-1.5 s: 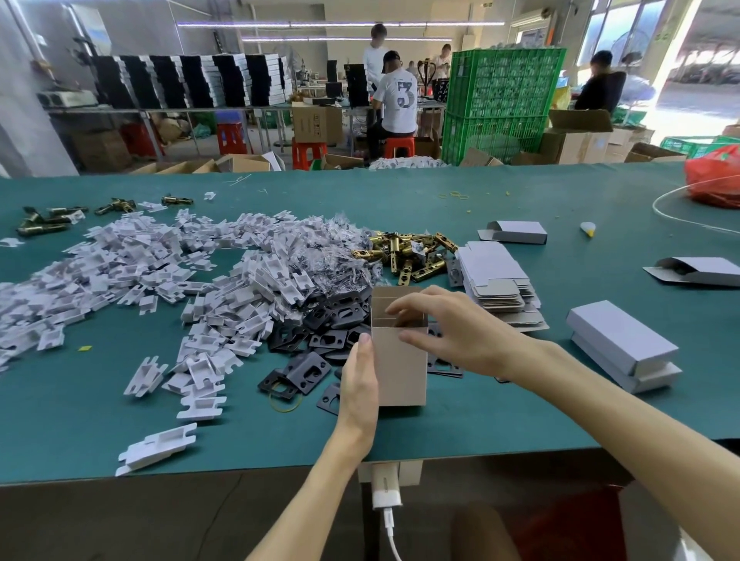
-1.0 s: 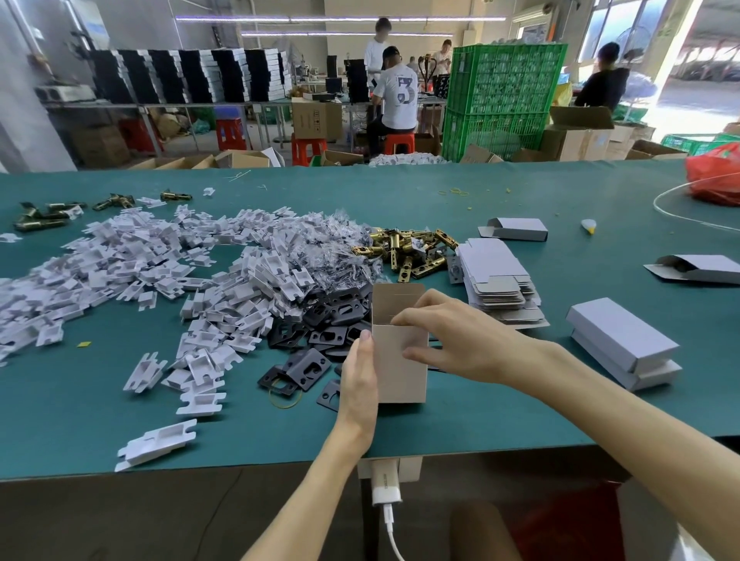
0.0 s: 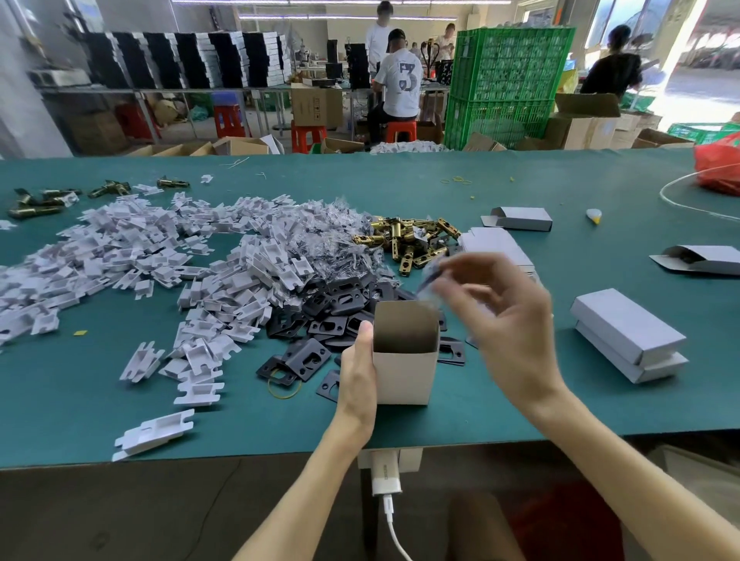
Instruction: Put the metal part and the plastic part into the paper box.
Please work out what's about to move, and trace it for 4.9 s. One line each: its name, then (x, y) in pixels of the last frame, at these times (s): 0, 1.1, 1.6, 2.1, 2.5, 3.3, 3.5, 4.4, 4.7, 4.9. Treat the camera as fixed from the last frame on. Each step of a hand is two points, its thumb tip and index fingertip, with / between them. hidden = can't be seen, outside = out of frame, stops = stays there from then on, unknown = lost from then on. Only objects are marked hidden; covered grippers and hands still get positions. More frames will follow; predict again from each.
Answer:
white paper box: (405, 359) (402, 337) (407, 342) (404, 347) (405, 349) (406, 350) (405, 351) (404, 342) stops
small clear plastic bag of parts: (431, 283) hidden (451, 325) hidden hidden hidden hidden (448, 318) (447, 283) (412, 262)
black metal strike plate: hidden (438, 291) (401, 282) (396, 309) hidden hidden hidden hidden hidden hidden
left hand: (365, 322)/(404, 330) (410, 339)/(394, 334) (416, 346)/(393, 335) (426, 351)/(402, 331) (426, 350)/(403, 330) (426, 350)/(406, 330) (425, 351)/(407, 329) (416, 340)/(403, 330) stops
right hand: (436, 284)/(441, 267) (427, 296)/(440, 291) (398, 281)/(399, 270) (402, 308)/(400, 301) (372, 314)/(403, 313) (375, 342)/(397, 325) (378, 334)/(397, 324) (442, 329)/(450, 316) (442, 280)/(452, 272) (411, 268)/(415, 257)

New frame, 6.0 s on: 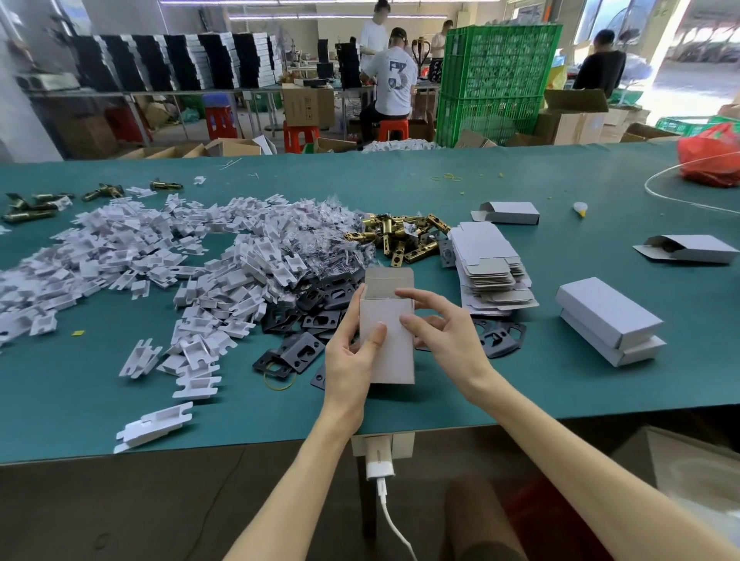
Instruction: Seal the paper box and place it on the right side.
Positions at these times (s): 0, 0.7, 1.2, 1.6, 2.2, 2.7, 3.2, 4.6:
white paper box: (388, 333) (407, 367) (407, 375) (408, 376) (399, 373) (412, 367) (413, 366) (418, 364)
left hand: (383, 319)/(361, 285) (385, 325)/(401, 331) (387, 331)/(402, 334) (392, 325)/(395, 316) (375, 327)/(385, 324) (378, 324)/(386, 319) (380, 326)/(388, 319) (394, 316)/(394, 325)
right hand: (403, 315)/(398, 291) (417, 336)/(409, 331) (417, 337)/(408, 334) (416, 337)/(422, 330) (394, 357)/(399, 322) (411, 350)/(411, 338) (415, 348)/(411, 336) (423, 339)/(421, 333)

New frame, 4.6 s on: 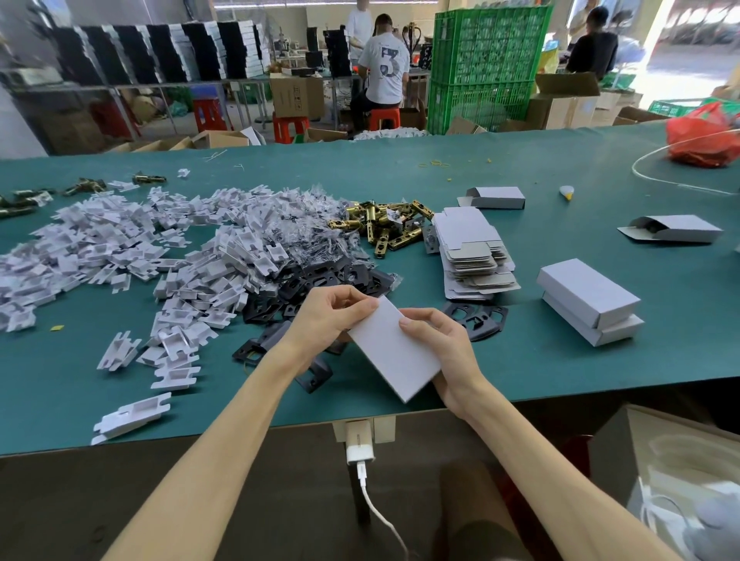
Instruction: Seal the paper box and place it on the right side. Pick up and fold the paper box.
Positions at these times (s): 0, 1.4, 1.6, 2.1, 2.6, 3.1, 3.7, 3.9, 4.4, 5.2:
white paper box: (394, 348) (406, 342) (433, 317) (569, 275) (581, 274) (595, 273) stops
white paper box: hidden hidden hidden hidden hidden (468, 225) (460, 231) (446, 231) (468, 228) (341, 313)
left hand: (372, 302)/(373, 310) (381, 315)/(393, 310) (374, 308)/(392, 310) (375, 314)/(393, 317) (375, 314)/(393, 320) (373, 314)/(391, 322) (374, 312)/(391, 321) (373, 312)/(391, 319) (374, 312)/(391, 321) (348, 305)/(349, 295)
right hand: (400, 323)/(399, 318) (392, 365)/(408, 311) (424, 342)/(436, 292) (553, 294)/(568, 252) (560, 297)/(586, 255) (448, 267)/(461, 228) (460, 251)/(465, 251) (448, 244)/(449, 246) (469, 240)/(476, 248) (382, 350)/(376, 314)

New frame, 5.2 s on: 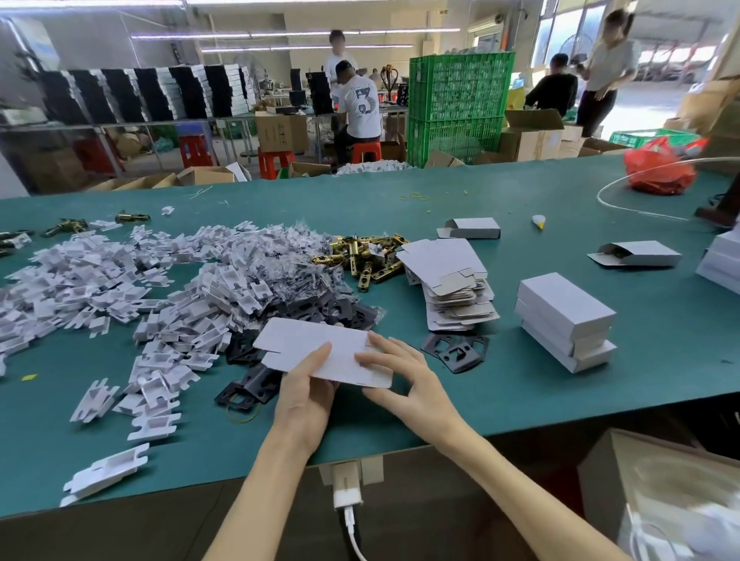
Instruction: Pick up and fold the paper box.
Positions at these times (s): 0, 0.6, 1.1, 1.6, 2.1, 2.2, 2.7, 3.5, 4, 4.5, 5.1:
white paper box: (324, 352) (343, 355) (344, 357) (340, 362) (350, 362) (355, 360) (363, 350) (375, 367) (372, 371) (367, 382) (379, 389)
left hand: (330, 343)/(332, 332) (344, 340)/(361, 326) (349, 335)/(359, 325) (320, 329)/(364, 344) (350, 327)/(376, 337) (348, 330)/(364, 330) (352, 338)/(352, 334) (357, 345)/(368, 348) (349, 340)/(360, 339) (359, 346)/(343, 312) (366, 344)/(367, 328)
right hand: (366, 388)/(358, 351) (387, 373)/(384, 346) (382, 374)/(383, 355) (366, 377)/(368, 362) (373, 361)/(373, 364) (384, 356)/(374, 363) (406, 335)/(373, 357) (399, 348)/(385, 365) (389, 348)/(387, 335) (390, 350)/(405, 311) (395, 353)/(403, 328)

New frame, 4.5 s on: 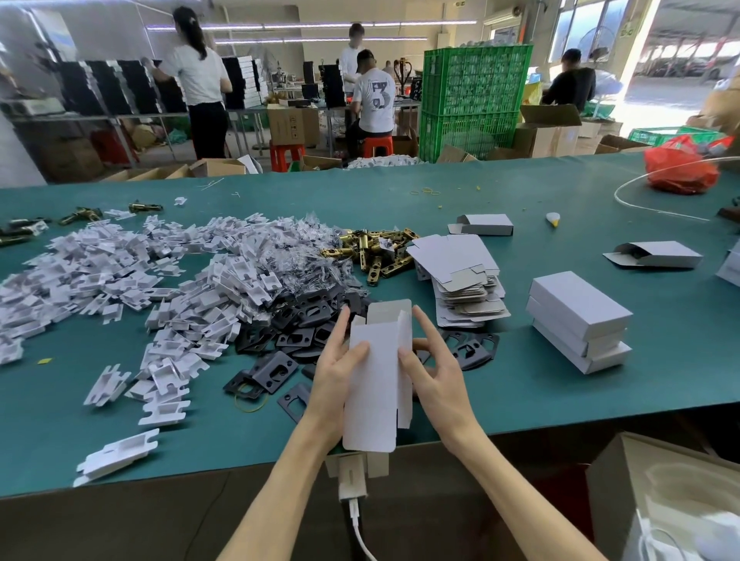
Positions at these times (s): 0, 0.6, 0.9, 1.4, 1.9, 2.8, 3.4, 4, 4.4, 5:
white paper box: (376, 376) (388, 383) (400, 388) (402, 393) (402, 397) (403, 343) (400, 345) stops
left hand: (368, 339)/(352, 306) (375, 338)/(376, 322) (382, 345)/(381, 341) (383, 349)/(391, 340) (382, 349)/(374, 311) (346, 329)/(346, 334) (340, 331)/(352, 324) (336, 331)/(348, 325) (347, 335)/(345, 318) (351, 338)/(344, 313)
right hand: (399, 344)/(416, 305) (405, 348)/(413, 323) (411, 348)/(406, 336) (411, 347)/(405, 344) (405, 346)/(417, 329) (428, 332)/(431, 326) (428, 335)/(420, 337) (423, 339)/(414, 338) (421, 340)/(413, 340) (416, 341)/(408, 342)

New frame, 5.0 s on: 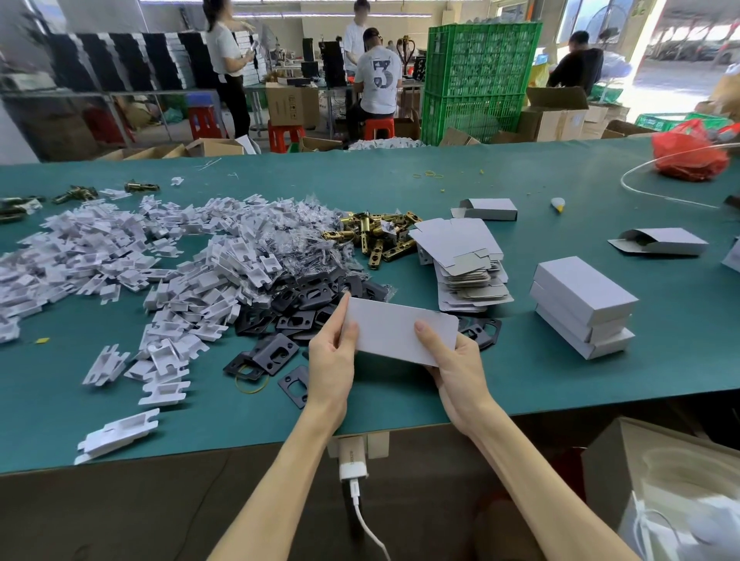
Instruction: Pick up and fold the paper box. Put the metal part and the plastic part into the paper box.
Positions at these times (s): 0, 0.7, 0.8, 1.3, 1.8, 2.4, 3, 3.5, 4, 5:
white paper box: (399, 331) (396, 332) (398, 325) (394, 317) (340, 312) (305, 310) (361, 312) (342, 317) (349, 315) (352, 315)
black metal strike plate: hidden hidden hidden hidden hidden hidden (406, 281) (393, 308) hidden hidden
left hand: (353, 321)/(346, 295) (349, 325)/(374, 322) (352, 322)/(378, 339) (388, 326)/(392, 319) (325, 314)/(349, 326) (295, 319)/(319, 321) (364, 330)/(354, 327) (339, 322)/(334, 323) (346, 318)/(339, 321) (349, 317)/(342, 319)
right hand: (419, 324)/(411, 325) (387, 353)/(404, 297) (388, 352)/(394, 315) (398, 330)/(399, 312) (389, 351)/(385, 328) (337, 313)/(336, 311) (410, 289)/(419, 275) (399, 317)/(400, 304) (372, 273)/(367, 260) (378, 263)/(377, 259)

